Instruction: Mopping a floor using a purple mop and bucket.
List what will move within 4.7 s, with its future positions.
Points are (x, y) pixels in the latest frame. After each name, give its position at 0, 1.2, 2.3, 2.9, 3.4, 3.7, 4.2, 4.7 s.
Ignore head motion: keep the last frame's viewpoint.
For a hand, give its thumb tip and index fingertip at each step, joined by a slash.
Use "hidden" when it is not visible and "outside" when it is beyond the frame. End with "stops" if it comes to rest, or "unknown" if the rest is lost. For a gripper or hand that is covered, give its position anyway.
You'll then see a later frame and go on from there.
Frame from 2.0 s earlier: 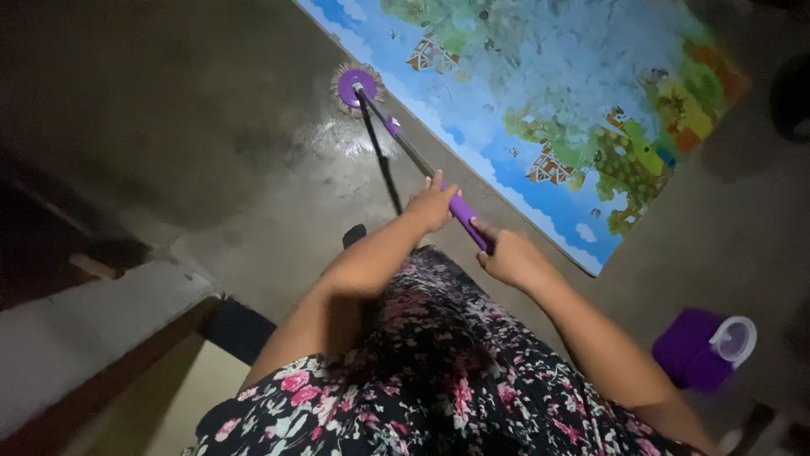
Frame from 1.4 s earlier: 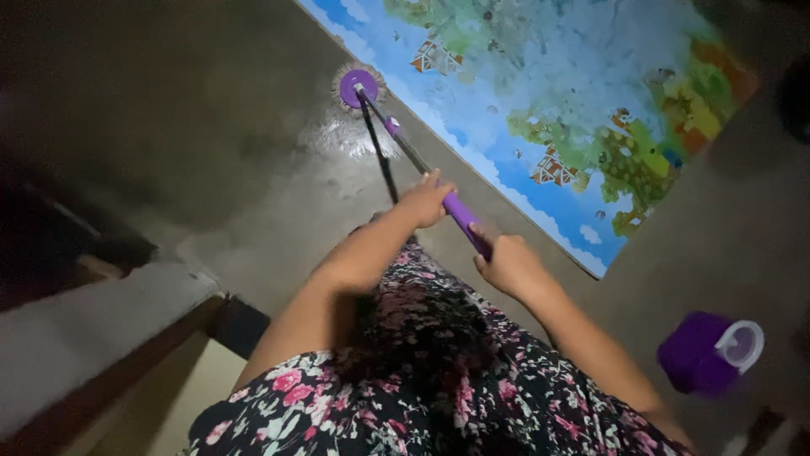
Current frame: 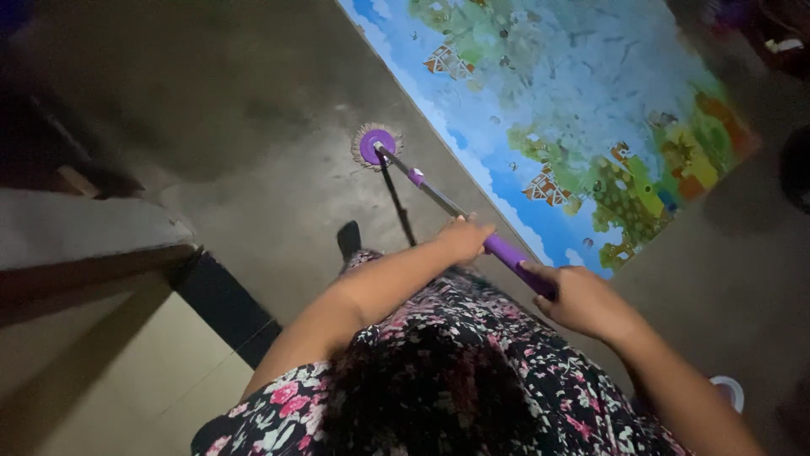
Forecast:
purple spin mop: (427, 189) (361, 120) (383, 165) (412, 202) (392, 192) (368, 179) (327, 153) (312, 148)
left hand: (484, 251)/(489, 231) (409, 194)/(418, 174) (444, 228)/(447, 205) (479, 254)/(477, 238) (459, 241)/(463, 221) (435, 226)/(439, 206) (398, 203)/(399, 179) (385, 201)/(387, 173)
right hand: (539, 301)/(522, 263) (437, 224)/(432, 195) (495, 272)/(477, 236) (550, 303)/(523, 266) (530, 280)/(503, 249) (499, 262)/(472, 233) (451, 226)/(425, 202) (428, 220)/(404, 197)

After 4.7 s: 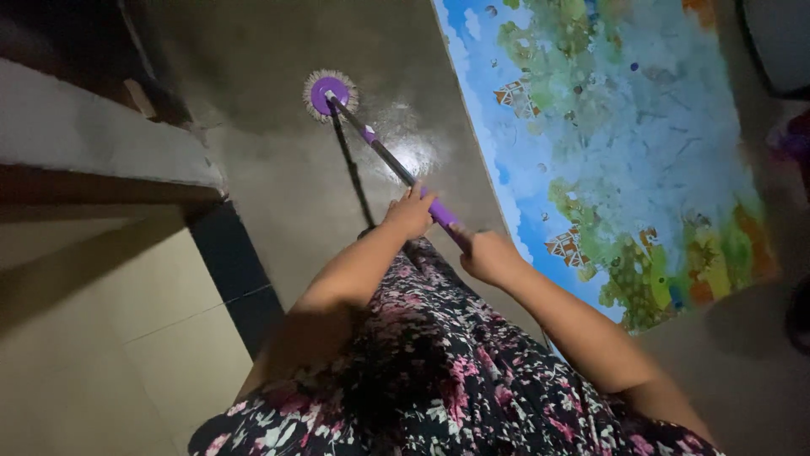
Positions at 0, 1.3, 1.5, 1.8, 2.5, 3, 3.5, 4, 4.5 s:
purple spin mop: (380, 148) (424, 226) (409, 220) (384, 204) (328, 172) (304, 150) (326, 167) (369, 194) (400, 233)
left hand: (428, 219)/(438, 193) (488, 278)/(499, 255) (473, 273)/(482, 251) (448, 257)/(456, 237) (384, 235)/(391, 212) (362, 220)/(366, 193) (378, 230)/(393, 210) (420, 255)/(434, 240) (457, 286)/(469, 270)
right hand: (469, 256)/(453, 226) (556, 335)/(529, 295) (535, 325)/(511, 288) (506, 308)/(480, 273) (422, 282)/(401, 247) (392, 252)/(378, 222) (414, 277)/(400, 244) (457, 314)/(445, 277) (513, 350)/(492, 311)

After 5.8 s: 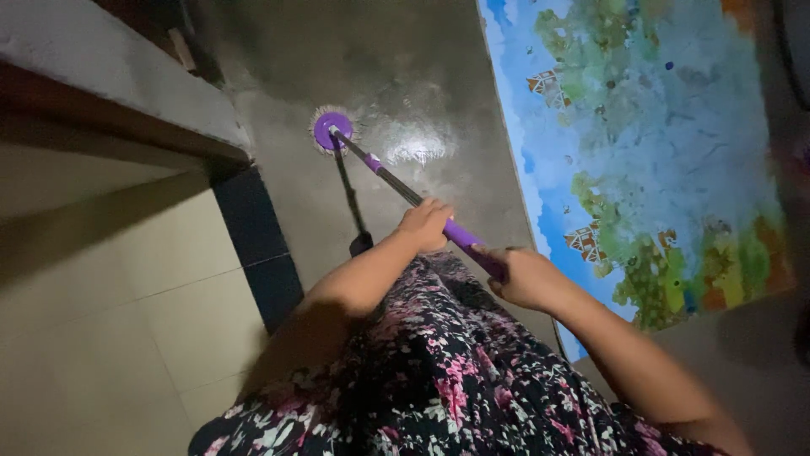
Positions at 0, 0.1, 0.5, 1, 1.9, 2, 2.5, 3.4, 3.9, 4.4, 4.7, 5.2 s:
purple spin mop: (385, 175) (378, 171) (354, 153) (318, 121) (300, 115) (304, 127) (331, 168) (382, 231) (387, 239) (358, 224) (343, 215) (316, 199)
left hand: (443, 235)/(449, 219) (436, 231)/(442, 215) (408, 218)/(416, 201) (371, 189)/(379, 171) (350, 198)/(358, 169) (358, 208)/(365, 178) (388, 239)/(394, 212) (435, 276)/(439, 260) (442, 286)/(449, 265) (421, 272)/(423, 249) (399, 264)/(403, 238) (379, 262)/(383, 234)
right hand: (497, 285)/(477, 248) (487, 279)/(467, 242) (446, 264)/(435, 228) (406, 226)/(390, 196) (376, 224)/(365, 198) (386, 234)/(377, 209) (414, 276)/(409, 247) (481, 344)/(468, 307) (499, 350)/(481, 313) (468, 329)/(446, 294) (446, 318)/(425, 283) (411, 308)/(395, 273)

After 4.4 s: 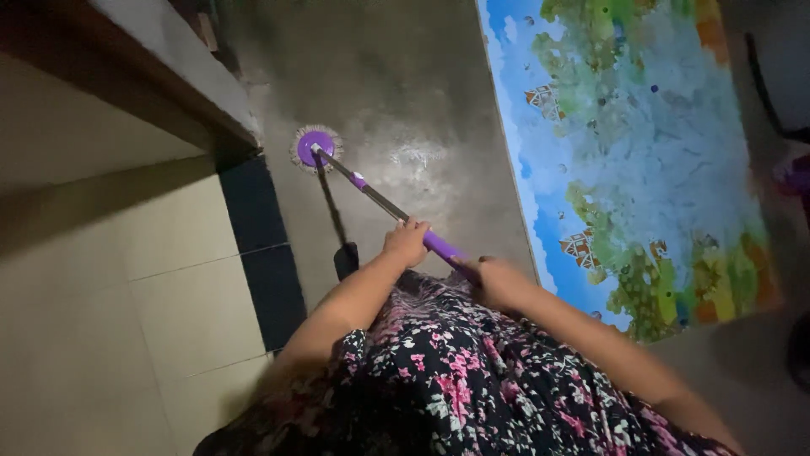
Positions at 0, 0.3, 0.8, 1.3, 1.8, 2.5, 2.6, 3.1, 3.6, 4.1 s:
purple spin mop: (370, 193) (355, 183) (330, 167) (312, 148) (304, 130) (306, 143) (312, 150) (330, 185) (347, 215) (368, 236)
left hand: (426, 247)/(428, 227) (405, 240)/(409, 216) (385, 236)/(391, 210) (360, 222)/(370, 200) (357, 199)/(366, 182) (350, 210)/(360, 192) (354, 214)/(364, 195) (373, 240)/(385, 225) (392, 266)/(401, 247) (414, 281)/(420, 273)
right hand: (474, 292)/(453, 258) (453, 280)/(433, 246) (419, 270)/(403, 237) (395, 258)/(380, 226) (389, 230)/(375, 199) (378, 247)/(367, 217) (388, 254)/(373, 222) (417, 293)/(404, 260) (445, 324)/(427, 288) (474, 353)/(455, 311)

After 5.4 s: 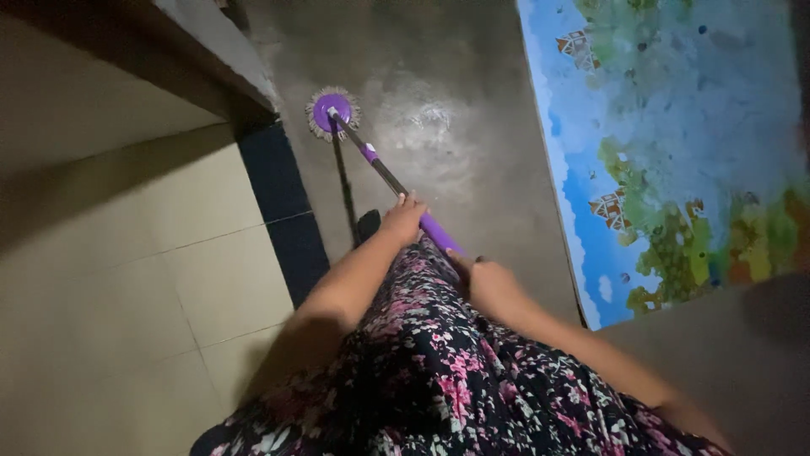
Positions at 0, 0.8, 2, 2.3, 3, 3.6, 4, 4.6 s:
purple spin mop: (377, 165) (332, 108) (397, 159) (423, 183) (455, 216) (434, 176) (418, 126) (418, 128)
left hand: (418, 232)/(427, 211) (377, 196)/(388, 169) (427, 219)/(444, 210) (453, 242)/(468, 234) (483, 286)/(494, 279) (453, 256)/(470, 238) (437, 223)/(456, 204) (451, 226)/(457, 211)
right hand: (470, 288)/(449, 249) (400, 231)/(391, 191) (478, 285)/(470, 247) (503, 319)/(504, 279) (551, 377)/(530, 331) (490, 320)/(487, 282) (460, 259)/(459, 224) (456, 257)/(455, 225)

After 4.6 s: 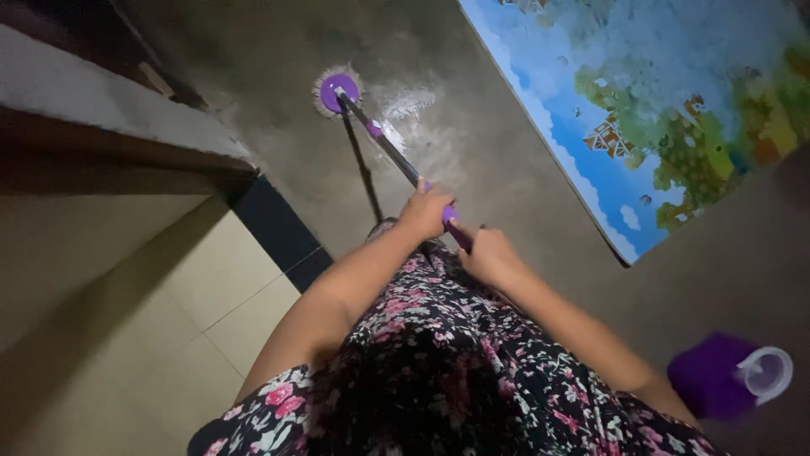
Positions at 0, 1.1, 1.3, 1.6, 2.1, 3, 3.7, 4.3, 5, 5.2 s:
purple spin mop: (383, 142) (440, 212) (415, 219) (387, 196) (354, 179) (413, 120) (467, 65) (474, 75) (425, 166) (406, 189)
left hand: (449, 220)/(451, 204) (485, 243)/(478, 212) (454, 257)/(431, 232) (388, 263)/(366, 256) (299, 271)/(294, 253) (359, 225)/(359, 221) (435, 158)/(435, 155) (439, 151)/(439, 154) (363, 260)/(364, 269) (337, 287)/(339, 296)
right hand: (462, 252)/(451, 221) (485, 297)/(482, 233) (454, 275)/(436, 206) (375, 234)/(358, 197) (330, 217)/(324, 203) (378, 174)/(378, 159) (432, 117)/(430, 108) (439, 126)/(438, 118) (389, 214)/(391, 205) (372, 234)/(375, 226)

